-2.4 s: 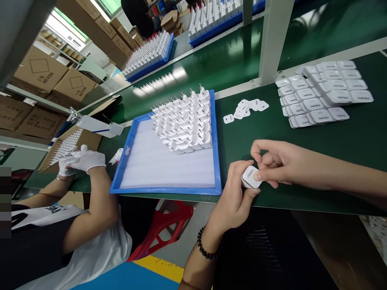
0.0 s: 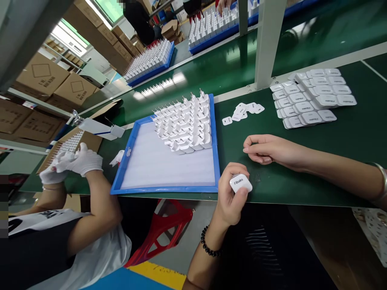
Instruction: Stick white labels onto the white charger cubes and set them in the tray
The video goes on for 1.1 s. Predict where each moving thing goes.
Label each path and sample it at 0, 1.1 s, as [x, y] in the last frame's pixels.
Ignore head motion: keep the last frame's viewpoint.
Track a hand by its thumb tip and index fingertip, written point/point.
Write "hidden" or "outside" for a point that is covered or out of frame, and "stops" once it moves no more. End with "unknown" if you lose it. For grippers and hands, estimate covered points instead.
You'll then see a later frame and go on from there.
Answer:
white charger cube: [241, 184] [174, 169]
white printed label: [241, 183] [177, 164]
left hand: [248, 188]/[248, 179] [182, 171]/[174, 163]
right hand: [240, 153]/[249, 152] [239, 162]/[240, 162]

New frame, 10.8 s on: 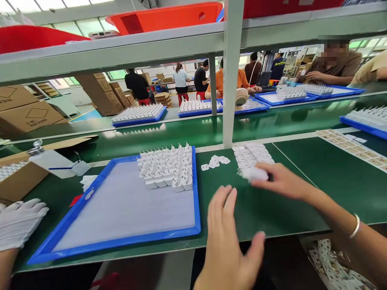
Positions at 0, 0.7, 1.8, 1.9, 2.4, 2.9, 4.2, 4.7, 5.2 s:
white charger cube: [254, 174] [216, 204] [225, 207] [224, 206] [221, 204] [221, 203] [223, 205] [221, 206] [220, 209]
white printed label: [205, 167] hidden [228, 183] [226, 184] [221, 190] [220, 191] [226, 193] [223, 194] [222, 199]
left hand: [251, 235]/[243, 206] [227, 206]/[218, 202] [229, 215]/[224, 202] [228, 213]/[223, 200] [227, 208]/[221, 196] [228, 210]/[221, 196] [228, 210]/[222, 198] [226, 212]/[222, 199] [221, 217]/[223, 203]

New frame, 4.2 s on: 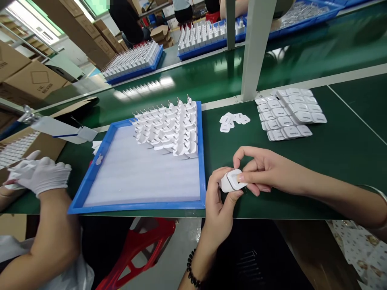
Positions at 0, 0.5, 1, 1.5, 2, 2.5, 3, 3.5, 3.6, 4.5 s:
white charger cube: [232, 181] [230, 182] [228, 188] [228, 192] [224, 197] [224, 205] [230, 202] [200, 211] [168, 191] [162, 151]
white printed label: [237, 179] [234, 179] [232, 188] [233, 191] [224, 196] [224, 204] [231, 200] [201, 208] [169, 184] hidden
left hand: [238, 188]/[232, 172] [236, 190]/[231, 173] [228, 197]/[232, 180] [232, 199]/[234, 182] [244, 212]/[234, 190] [235, 204]/[239, 200] [249, 208]/[242, 196] [194, 220]/[201, 196] [175, 197]/[170, 180] [165, 156]/[162, 142]
right hand: [234, 181]/[238, 171] [233, 184]/[237, 176] [231, 191]/[235, 184] [228, 196]/[241, 182] [240, 138]/[241, 151] [239, 139]/[238, 146] [258, 120]/[256, 124] [266, 115]/[265, 117] [263, 117]/[264, 119] [295, 91]/[302, 87]

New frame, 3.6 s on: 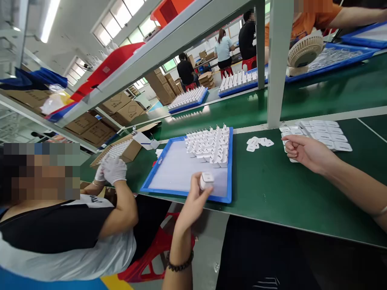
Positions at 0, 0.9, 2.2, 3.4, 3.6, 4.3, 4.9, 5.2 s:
white charger cube: [206, 181] [203, 157] hidden hidden hidden hidden hidden hidden
clear sheet of white labels: [328, 135] [323, 130] [282, 138] [279, 152] [277, 146] [277, 150] stops
left hand: [211, 186]/[207, 175] [204, 161]/[203, 151] [278, 142]/[270, 130] [279, 134]/[269, 150] [274, 141]/[273, 148] [269, 133]/[266, 146] [272, 136]/[274, 145] [268, 135]/[266, 142]
right hand: [284, 139]/[284, 141] [317, 120]/[327, 117] [282, 133]/[285, 133] [271, 155]/[273, 153] [273, 149]/[273, 149] stops

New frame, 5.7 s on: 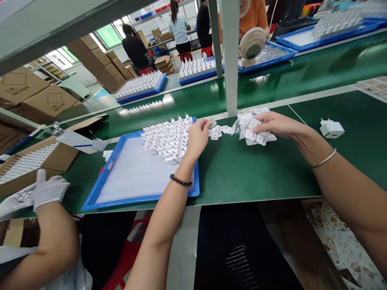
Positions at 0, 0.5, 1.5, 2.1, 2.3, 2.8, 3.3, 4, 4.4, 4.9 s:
clear sheet of white labels: [255, 130] [245, 140] [244, 146] [242, 142] [252, 140] [265, 128] [246, 133] [234, 133] [235, 129] [238, 137]
left hand: [213, 123]/[214, 130] [235, 129]/[237, 137] [237, 123]/[234, 141] [223, 121]/[219, 132] [225, 119]/[222, 130] [212, 126]/[209, 135] [229, 122]/[229, 128] [224, 124]/[223, 128] [220, 121]/[220, 116] [238, 124]/[238, 141]
right hand: [248, 135]/[247, 133] [236, 143]/[237, 141] [237, 145]/[232, 146] [237, 147]/[238, 144] [243, 145]/[244, 141] [254, 132]/[257, 131] [236, 122]/[243, 127] [236, 142]/[236, 139] [234, 139]/[238, 135] [235, 143]/[235, 140]

